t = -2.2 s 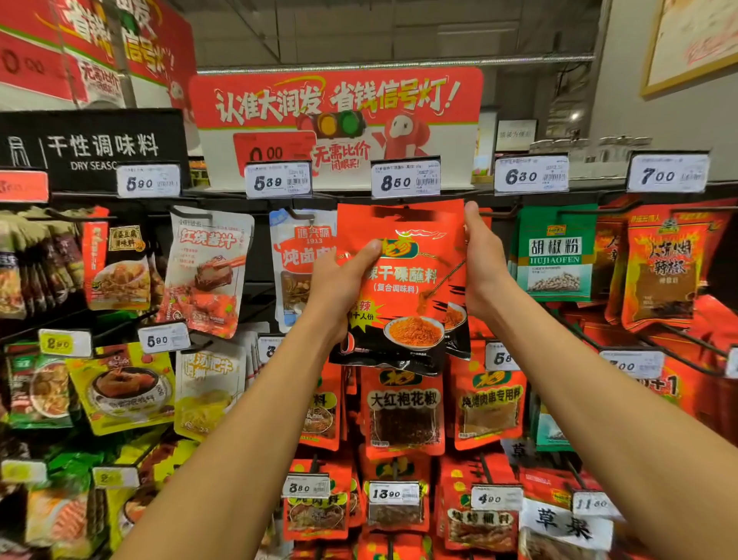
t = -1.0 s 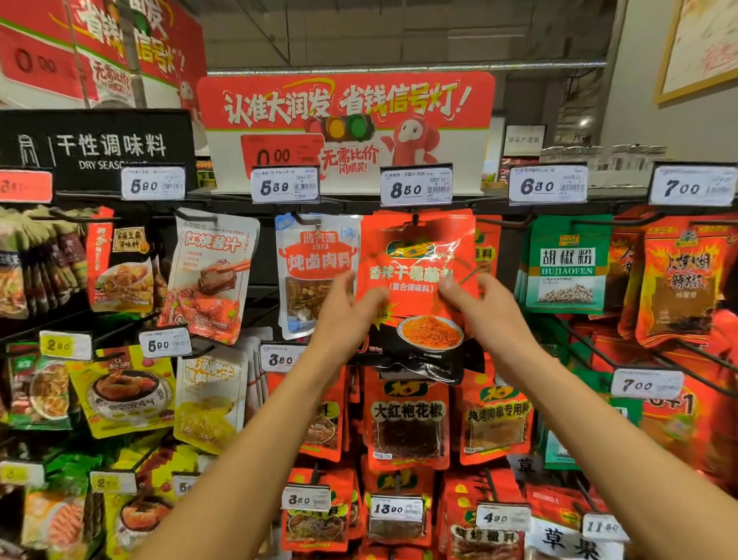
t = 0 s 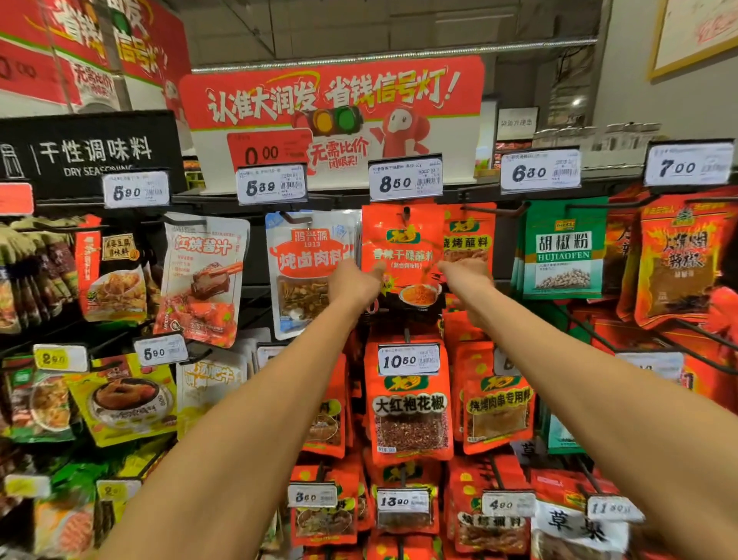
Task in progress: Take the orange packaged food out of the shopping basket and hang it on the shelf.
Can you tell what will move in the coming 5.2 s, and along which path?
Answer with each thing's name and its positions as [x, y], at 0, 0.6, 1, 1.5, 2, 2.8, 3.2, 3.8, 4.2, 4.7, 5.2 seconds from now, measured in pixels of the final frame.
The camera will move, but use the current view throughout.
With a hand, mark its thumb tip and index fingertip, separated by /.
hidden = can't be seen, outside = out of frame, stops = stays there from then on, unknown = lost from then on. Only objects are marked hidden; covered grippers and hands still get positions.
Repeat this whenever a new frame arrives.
left hand: [381, 260]/[367, 271] [413, 366]/[425, 369] outside outside outside outside outside outside outside outside outside
right hand: [431, 262]/[440, 270] [575, 373]/[574, 387] outside outside outside outside outside outside outside outside [685, 554]/[676, 559]

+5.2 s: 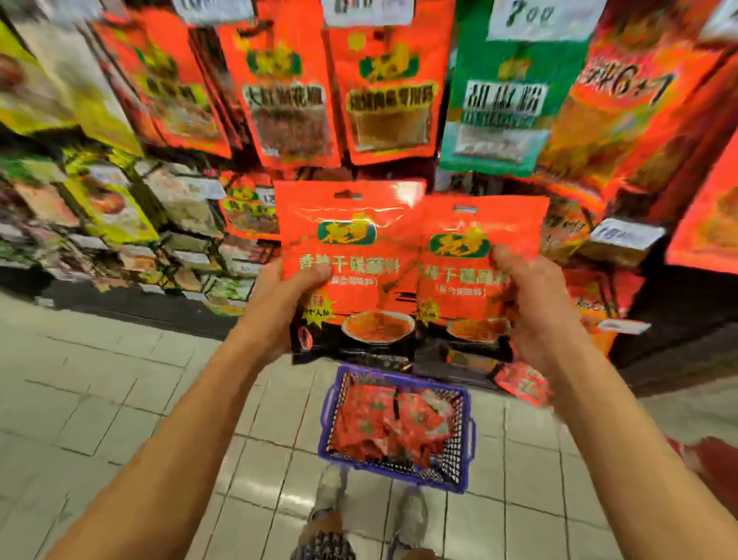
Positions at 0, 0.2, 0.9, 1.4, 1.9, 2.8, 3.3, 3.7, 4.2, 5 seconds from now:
orange chili seasoning packet: [351, 271] [319, 163] outside outside outside outside outside outside outside outside
orange chili seasoning packet: [476, 283] [474, 187] outside outside outside outside hidden hidden hidden hidden
left hand: [330, 269]/[326, 256] [283, 141]/[294, 136] outside outside outside outside outside outside outside outside
right hand: [490, 247]/[475, 248] [511, 122]/[482, 135] outside outside outside outside outside outside outside [448, 41]/[432, 50]

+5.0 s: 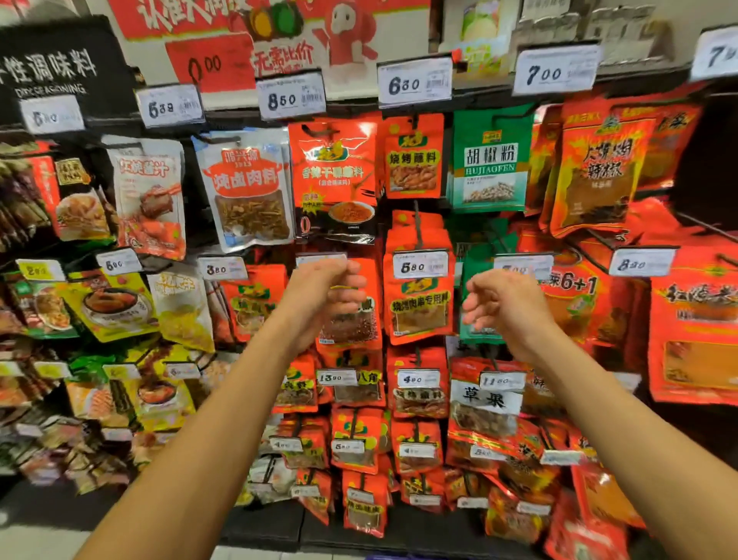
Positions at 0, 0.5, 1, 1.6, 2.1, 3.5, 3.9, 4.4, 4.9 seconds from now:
orange chili seasoning packet: hidden outside outside outside outside outside [395, 520] [335, 362] [285, 259]
orange chili seasoning packet: hidden outside outside outside outside outside [478, 492] [454, 345] [377, 244]
left hand: [349, 267]/[359, 271] [417, 469]/[424, 470] outside outside outside outside [395, 517]/[392, 508] [330, 350]/[337, 338] [251, 221]/[263, 225]
right hand: [475, 286]/[469, 293] [526, 482]/[523, 485] outside outside outside [471, 555]/outside [483, 480]/[479, 488] [471, 321]/[461, 331] [375, 208]/[370, 222]

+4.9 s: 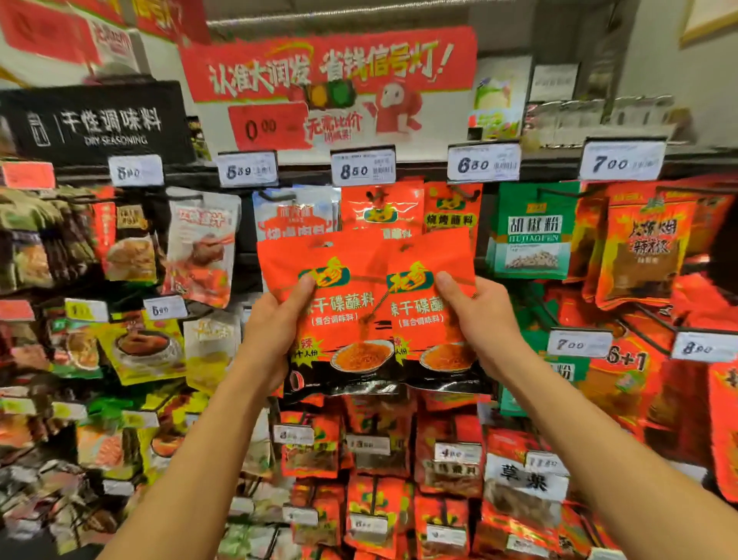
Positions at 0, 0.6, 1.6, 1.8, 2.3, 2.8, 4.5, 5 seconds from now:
orange chili seasoning packet: [329, 314] [333, 284] [375, 260] [377, 261] [379, 261] [385, 235] [379, 275] [379, 275]
orange chili seasoning packet: [432, 309] [403, 263] [417, 260] hidden hidden hidden hidden hidden
left hand: [314, 281]/[321, 284] [310, 236]/[317, 243] [355, 213]/[351, 221] [358, 213]/[354, 222] [348, 253]/[344, 250] [363, 232]/[356, 247] [406, 496]/[420, 500] outside
right hand: [436, 276]/[431, 288] [391, 212]/[383, 229] [402, 197]/[404, 211] [405, 196]/[408, 210] [387, 257]/[395, 256] [394, 233]/[418, 241] [531, 503]/[528, 513] outside

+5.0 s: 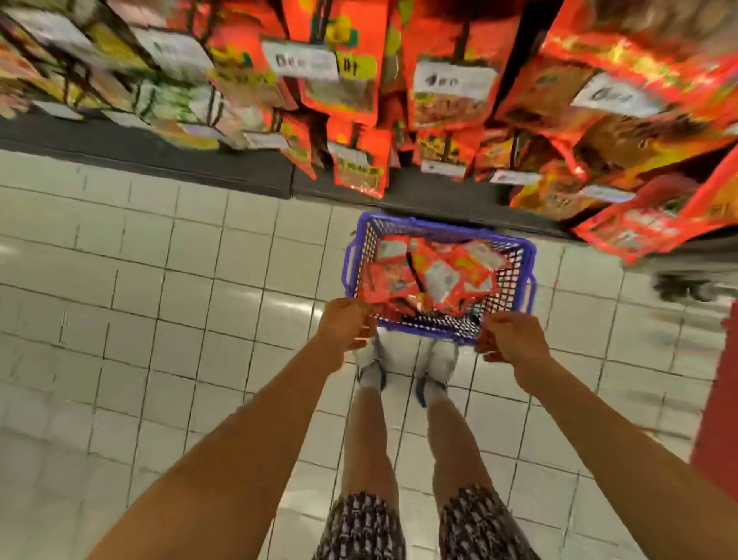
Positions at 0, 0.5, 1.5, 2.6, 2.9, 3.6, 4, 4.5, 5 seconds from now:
orange chili seasoning packet: [390, 278] [390, 278] [367, 289] [366, 278] [352, 257] hidden hidden hidden hidden
orange chili seasoning packet: hidden [395, 303] [399, 294] [426, 264] [438, 235] hidden hidden hidden hidden
left hand: [372, 310]/[377, 313] [373, 311]/[374, 316] [368, 294]/[363, 284] [361, 274]/[357, 267] [336, 251]/[336, 252] unknown
right hand: [485, 324]/[481, 329] [407, 300]/[415, 299] [402, 289]/[399, 289] [439, 249]/[433, 251] [454, 225]/[445, 222] unknown

